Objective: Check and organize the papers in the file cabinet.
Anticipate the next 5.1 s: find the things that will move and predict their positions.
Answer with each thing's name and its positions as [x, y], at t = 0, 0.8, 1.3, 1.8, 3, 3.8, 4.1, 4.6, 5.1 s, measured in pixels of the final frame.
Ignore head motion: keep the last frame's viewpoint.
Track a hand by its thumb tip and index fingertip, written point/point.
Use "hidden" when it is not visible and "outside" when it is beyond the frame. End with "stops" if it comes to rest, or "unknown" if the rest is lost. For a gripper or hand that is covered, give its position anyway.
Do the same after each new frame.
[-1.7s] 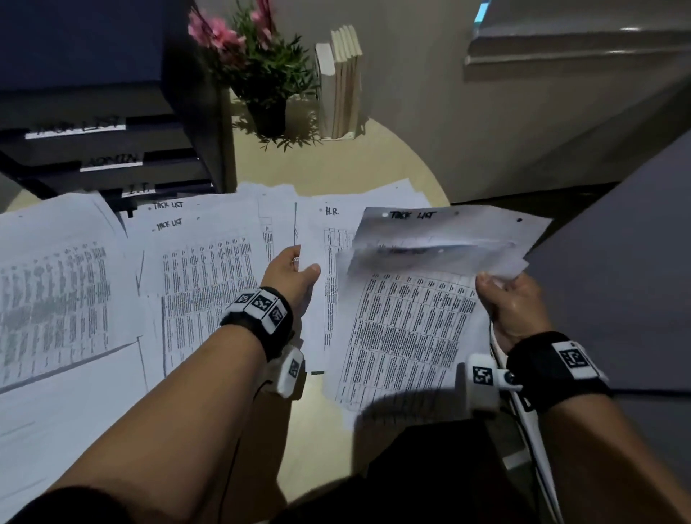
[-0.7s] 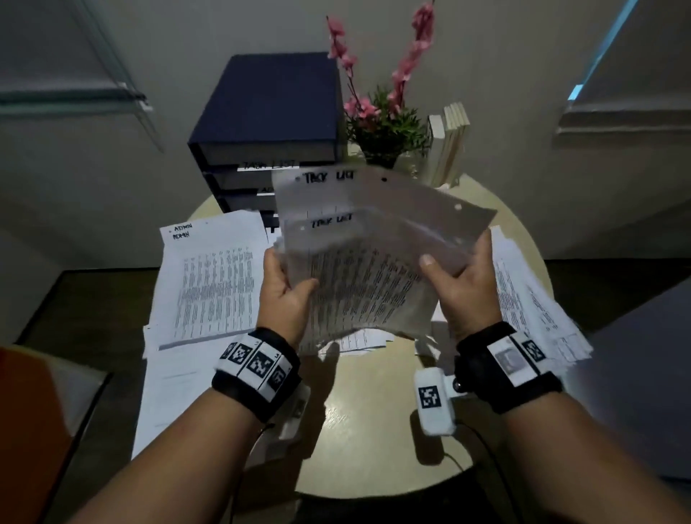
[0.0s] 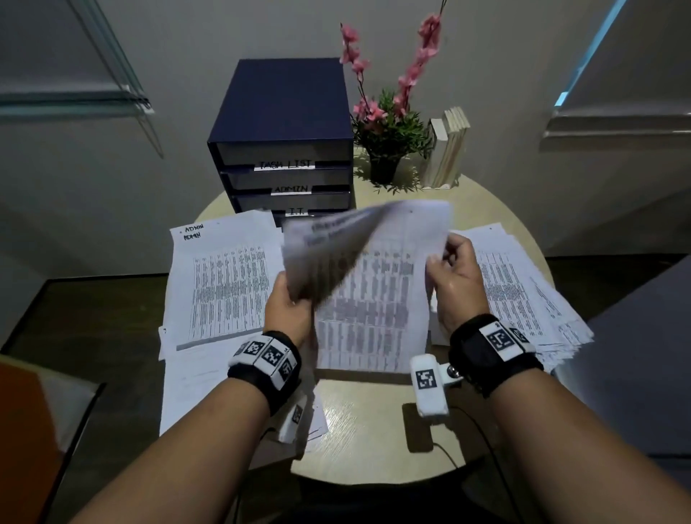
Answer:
stack of papers headed TASK LIST: [367, 286] [277, 335] [277, 335] [285, 332] [275, 335] [259, 332] [283, 324] [275, 326] [281, 321]
left hand: [307, 292]/[303, 275] [229, 346]/[218, 340] [230, 344]/[218, 340] [246, 338]/[228, 296] [236, 353]/[203, 326] [207, 316]/[245, 337] [244, 331]/[235, 347] [233, 348]/[218, 335] [211, 315]/[235, 332]
right hand: [425, 262]/[432, 239] [370, 304]/[389, 309] [380, 296]/[380, 292] [427, 249]/[428, 248] [382, 338]/[373, 286] [280, 341]/[291, 322] [362, 314]/[382, 286] [385, 293]/[371, 261] [309, 290]/[329, 277]

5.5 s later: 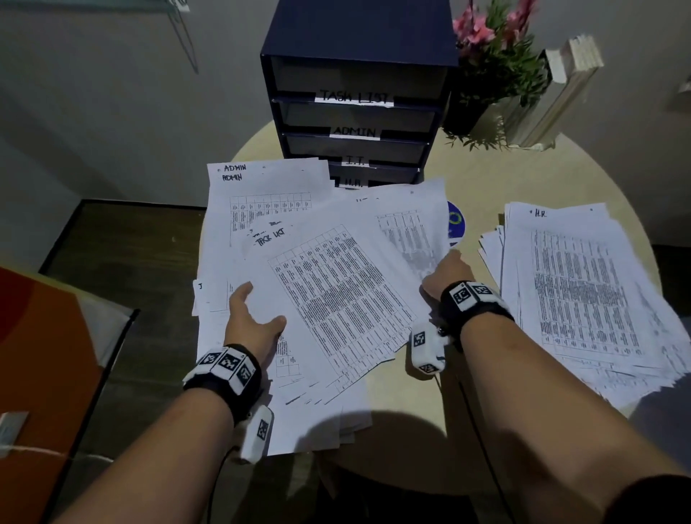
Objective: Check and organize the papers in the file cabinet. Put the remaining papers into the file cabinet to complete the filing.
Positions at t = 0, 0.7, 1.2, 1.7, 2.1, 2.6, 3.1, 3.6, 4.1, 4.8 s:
stack of papers headed TASK LIST: [329, 297] [345, 299] [359, 306] [455, 262] [471, 258] [490, 275] [474, 268] [474, 257] stops
left hand: [280, 318]/[251, 286] [285, 316]/[260, 294] [318, 313]/[294, 277] [358, 245]/[383, 248] [408, 245]/[399, 224] [423, 202]/[397, 189] [428, 210]/[394, 198] [411, 253]/[411, 227] [412, 189]/[420, 200] [439, 274]/[381, 203]
right hand: [431, 280]/[449, 260] [422, 256]/[435, 235] [421, 318]/[433, 284] [527, 265]/[534, 244] [527, 262]/[558, 227] [585, 234]/[624, 165] [566, 237]/[584, 194] [542, 261]/[569, 229] [563, 233]/[566, 191] [573, 222]/[600, 182]

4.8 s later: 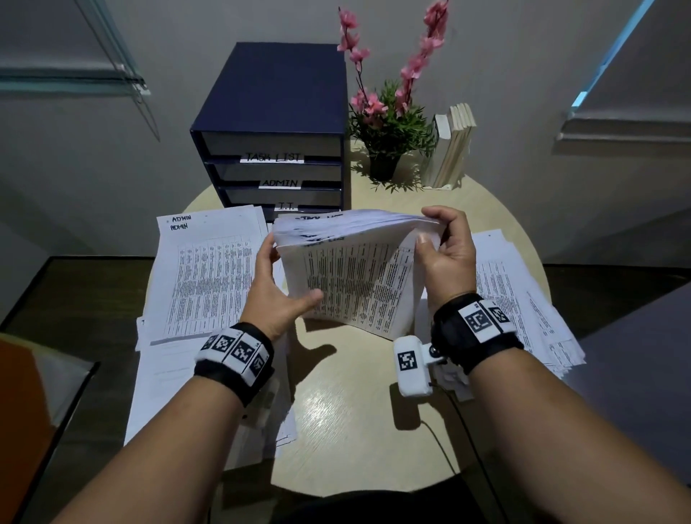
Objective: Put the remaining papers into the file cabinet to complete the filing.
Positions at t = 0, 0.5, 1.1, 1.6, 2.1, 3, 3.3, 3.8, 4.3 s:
stack of papers headed TASK LIST: [354, 272] [348, 277] [354, 277] [360, 273] [355, 268] [267, 233] [286, 218] [264, 183] [268, 165]
left hand: [326, 290]/[281, 237] [298, 279]/[284, 248] [312, 271]/[283, 248] [311, 305]/[307, 282] [319, 298]/[300, 290] [209, 226]/[169, 173] [228, 205]/[217, 172] [220, 211]/[225, 183] [223, 179]/[221, 171]
right hand: [421, 242]/[424, 212] [401, 285]/[412, 238] [402, 292]/[420, 251] [399, 300]/[402, 272] [415, 276]/[413, 267] [326, 235]/[321, 222] [341, 215]/[337, 203] [307, 171]/[309, 176] [328, 181]/[320, 171]

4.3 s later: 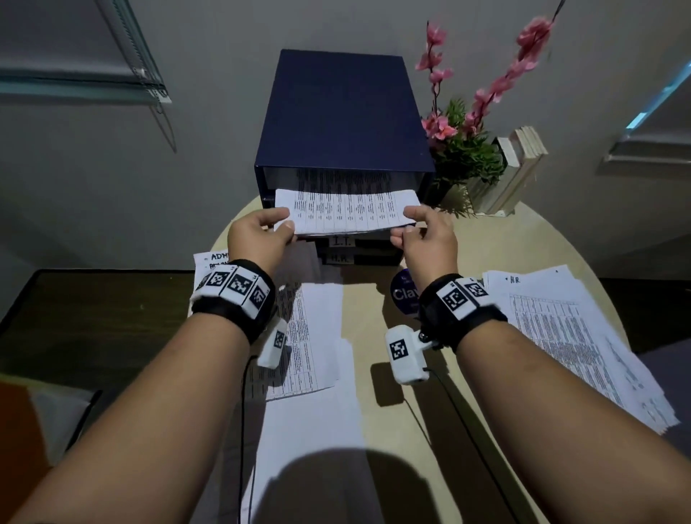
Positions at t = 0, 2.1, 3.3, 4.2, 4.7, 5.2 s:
stack of papers headed ADMIN: [297, 330] [275, 341] [283, 354] [295, 386] [311, 401] [299, 323]
stack of papers headed I.T.: [311, 443] outside [474, 424] [494, 439] stops
left hand: [290, 223]/[289, 214] [206, 409]/[177, 400] [260, 379]/[189, 348] [227, 371]/[217, 372] [270, 381]/[244, 368] [243, 350]/[233, 328]
right hand: [414, 226]/[405, 215] [365, 428]/[363, 422] [514, 368]/[524, 337] [354, 389]/[358, 349] [360, 383]/[365, 379] [356, 328]/[358, 303]

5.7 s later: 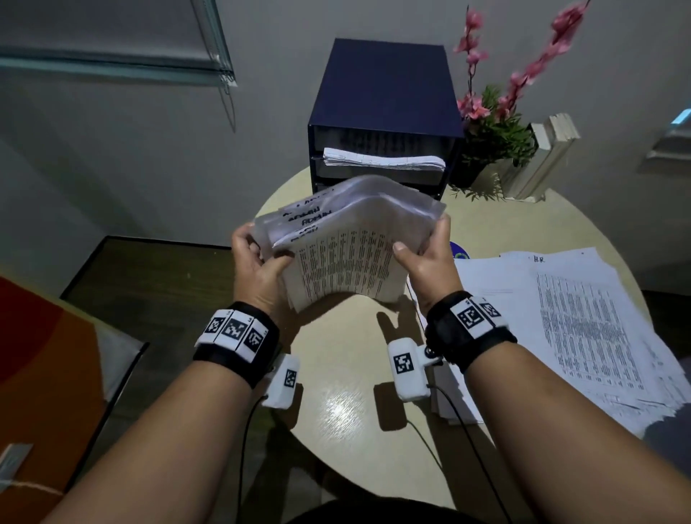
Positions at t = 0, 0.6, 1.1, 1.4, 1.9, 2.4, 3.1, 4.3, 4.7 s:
stack of papers headed ADMIN: [345, 243] [342, 243] [337, 255] [340, 257] [336, 253] [339, 257] [334, 258] [332, 251] [341, 302]
left hand: [290, 260]/[265, 230] [286, 235]/[277, 211] [288, 222]/[271, 177] [282, 238]/[271, 185] [281, 214]/[265, 192] [257, 196]/[264, 199] [280, 242]/[246, 203] [296, 297]/[280, 273] [298, 328]/[291, 316]
right hand: [394, 246]/[413, 214] [394, 251]/[402, 210] [403, 231]/[386, 196] [394, 242]/[418, 189] [387, 253]/[394, 220] [385, 240]/[392, 217] [383, 243]/[388, 219] [369, 279]/[372, 265] [385, 307]/[384, 303]

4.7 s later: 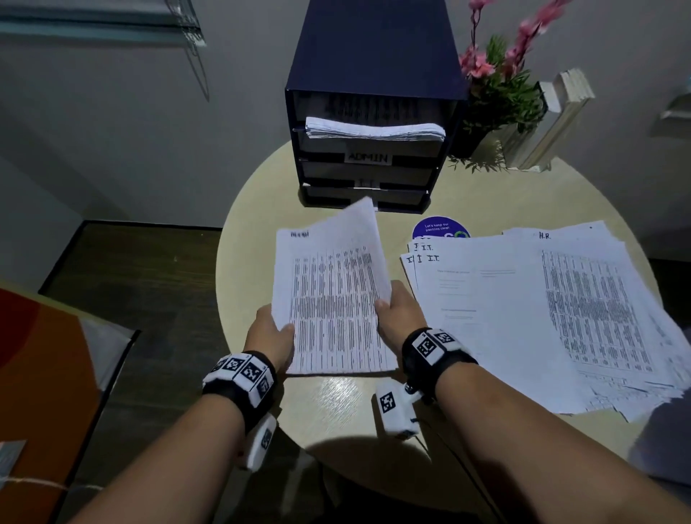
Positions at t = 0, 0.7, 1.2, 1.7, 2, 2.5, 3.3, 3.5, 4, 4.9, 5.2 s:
stack of papers headed ADMIN: [333, 292] [335, 298] [378, 229] [378, 202] [366, 183] [371, 166] [371, 150] stops
stack of papers headed I.T.: [491, 313] [491, 313] [491, 313] [491, 313] [491, 313] [491, 313] [491, 313] [491, 313] [572, 309] [609, 277] [623, 298]
left hand: [287, 321]/[279, 308] [293, 332]/[285, 312] [338, 265]/[321, 224] [322, 226]/[323, 191] [310, 209]/[309, 176] [319, 180]/[307, 162] [340, 196]/[333, 176] [390, 263]/[387, 266] [451, 323]/[433, 321] [379, 259]/[347, 223] [389, 229]/[345, 180]
right hand: [380, 296]/[379, 291] [385, 303]/[384, 285] [430, 252]/[426, 236] [428, 209]/[426, 199] [421, 201]/[414, 188] [441, 191]/[443, 176] [460, 214]/[454, 199] [513, 263]/[509, 260] [530, 313]/[541, 306] [494, 259]/[515, 213] [517, 226]/[518, 164]

